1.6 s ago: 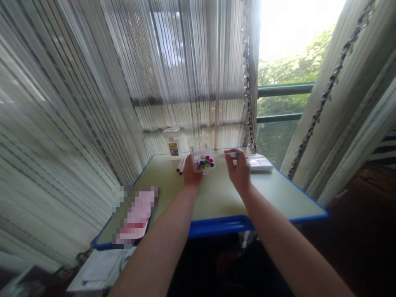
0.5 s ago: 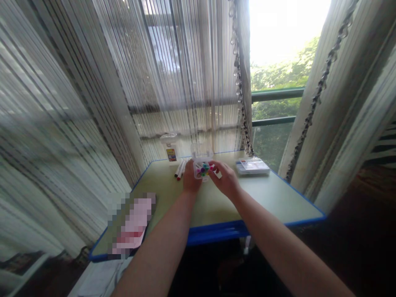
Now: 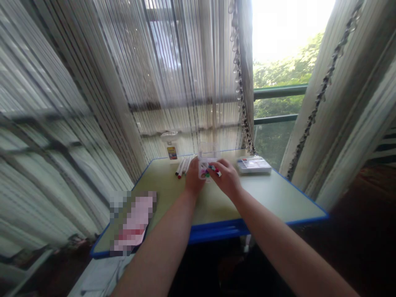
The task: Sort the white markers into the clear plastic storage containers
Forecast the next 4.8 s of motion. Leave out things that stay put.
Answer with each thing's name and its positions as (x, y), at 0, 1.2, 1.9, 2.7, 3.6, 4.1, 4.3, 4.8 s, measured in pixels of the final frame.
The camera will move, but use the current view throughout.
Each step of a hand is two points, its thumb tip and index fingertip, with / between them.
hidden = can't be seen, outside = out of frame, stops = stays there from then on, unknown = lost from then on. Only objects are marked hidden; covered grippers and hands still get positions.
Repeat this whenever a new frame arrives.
large clear marker container: (208, 168) (208, 168) (207, 168) (206, 165) (218, 165) (221, 165) stops
right hand: (210, 169)/(208, 166) (212, 169)/(209, 165) (213, 167)/(210, 166) (217, 175)/(218, 153) (217, 170)/(218, 162) (219, 169)/(221, 162) stops

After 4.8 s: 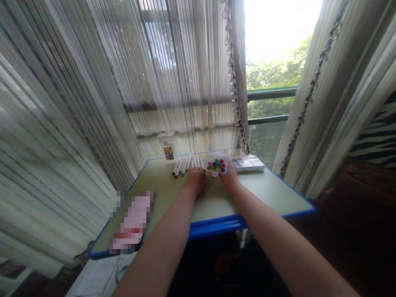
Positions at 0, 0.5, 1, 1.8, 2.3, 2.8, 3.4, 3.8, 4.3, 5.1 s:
large clear marker container: (217, 163) (216, 163) (214, 163) (212, 161) (209, 168) (207, 173) (209, 170) (209, 171) (210, 171) (213, 170)
left hand: (203, 176)/(206, 172) (200, 171)/(200, 160) (209, 170)/(204, 157) (217, 169)/(211, 160) unknown
right hand: (216, 166)/(218, 160) (216, 166)/(218, 160) (214, 168)/(214, 160) (213, 170)/(210, 161) (215, 174)/(209, 163) (215, 176)/(206, 167) (210, 173)/(208, 159) (206, 170)/(217, 149) (211, 166)/(219, 147) (213, 158)/(216, 146)

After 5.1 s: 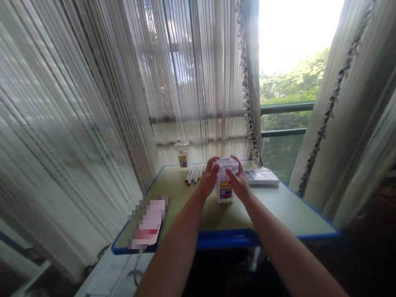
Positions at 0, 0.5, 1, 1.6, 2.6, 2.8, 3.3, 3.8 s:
large clear marker container: (226, 180) (223, 177) (226, 173) (231, 168) (233, 164) (233, 165) (230, 166) (229, 162)
flat clear marker case: (262, 177) (262, 177) (262, 177) (264, 173) (256, 185) (255, 190) (249, 170) (245, 162)
left hand: (218, 165)/(219, 159) (224, 177)/(208, 158) (228, 175)/(213, 157) (236, 170)/(230, 165) (237, 171)/(230, 164) (237, 175)/(229, 167) (233, 174)/(227, 167) (232, 171)/(227, 164)
right hand: (226, 168)/(230, 156) (226, 164)/(228, 153) (228, 164)/(231, 151) (247, 173)/(245, 172) (248, 184)/(248, 178) (254, 203)/(249, 179) (246, 179)/(241, 171) (244, 168)/(236, 163)

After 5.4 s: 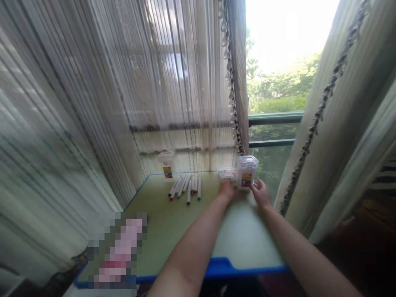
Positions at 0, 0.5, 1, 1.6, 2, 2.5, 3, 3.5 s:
small clear marker container: (167, 166) (165, 165) (169, 168) (174, 163) (212, 185) (221, 197) (215, 194) (211, 203)
left hand: (235, 188)/(233, 181) (167, 173)/(167, 169) (165, 177)/(161, 169) (174, 170)/(168, 169) (200, 179)/(191, 171) (203, 183)/(204, 182) (187, 180)/(197, 182) (185, 187)/(195, 192)
right hand: (250, 183)/(252, 178) (187, 167)/(186, 164) (168, 170)/(170, 167) (174, 172)/(183, 159) (212, 189)/(214, 175) (219, 196)/(217, 188) (216, 195)/(213, 187) (214, 206)/(210, 191)

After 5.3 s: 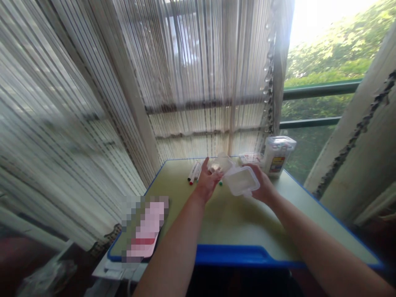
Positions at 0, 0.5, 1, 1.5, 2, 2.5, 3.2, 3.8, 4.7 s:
small clear marker container: (242, 180) (246, 174) (251, 168) (247, 174) (208, 171) (204, 173) (198, 172) (199, 171) (209, 176)
clear plastic container insert: (220, 167) (239, 186) (240, 185) (242, 184) stops
white marker with green cap: (221, 181) (221, 181) (221, 181) (221, 181) (221, 181) (221, 181) (222, 178) (230, 166) (248, 177)
left hand: (224, 175)/(208, 158) (236, 182)/(233, 173) (242, 187)/(238, 172) (247, 193)/(227, 163) (211, 178)/(201, 162) (202, 182)/(193, 166) (204, 178)/(194, 166) (205, 178)/(196, 166) (211, 185)/(201, 169)

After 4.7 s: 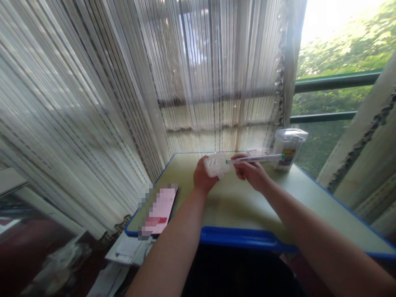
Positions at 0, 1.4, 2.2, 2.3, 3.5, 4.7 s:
white marker with green cap: (256, 159) (227, 167) (220, 170) (224, 169) (207, 169) (211, 170)
left hand: (218, 174)/(209, 158) (215, 171)/(205, 156) (218, 170)/(210, 157) (218, 170)/(211, 157) (209, 168)/(199, 155) (213, 169)/(204, 155)
right hand: (235, 165)/(232, 161) (228, 170)/(227, 167) (227, 171)/(224, 165) (226, 171)/(225, 167) (224, 179)/(219, 169) (221, 174)/(221, 171)

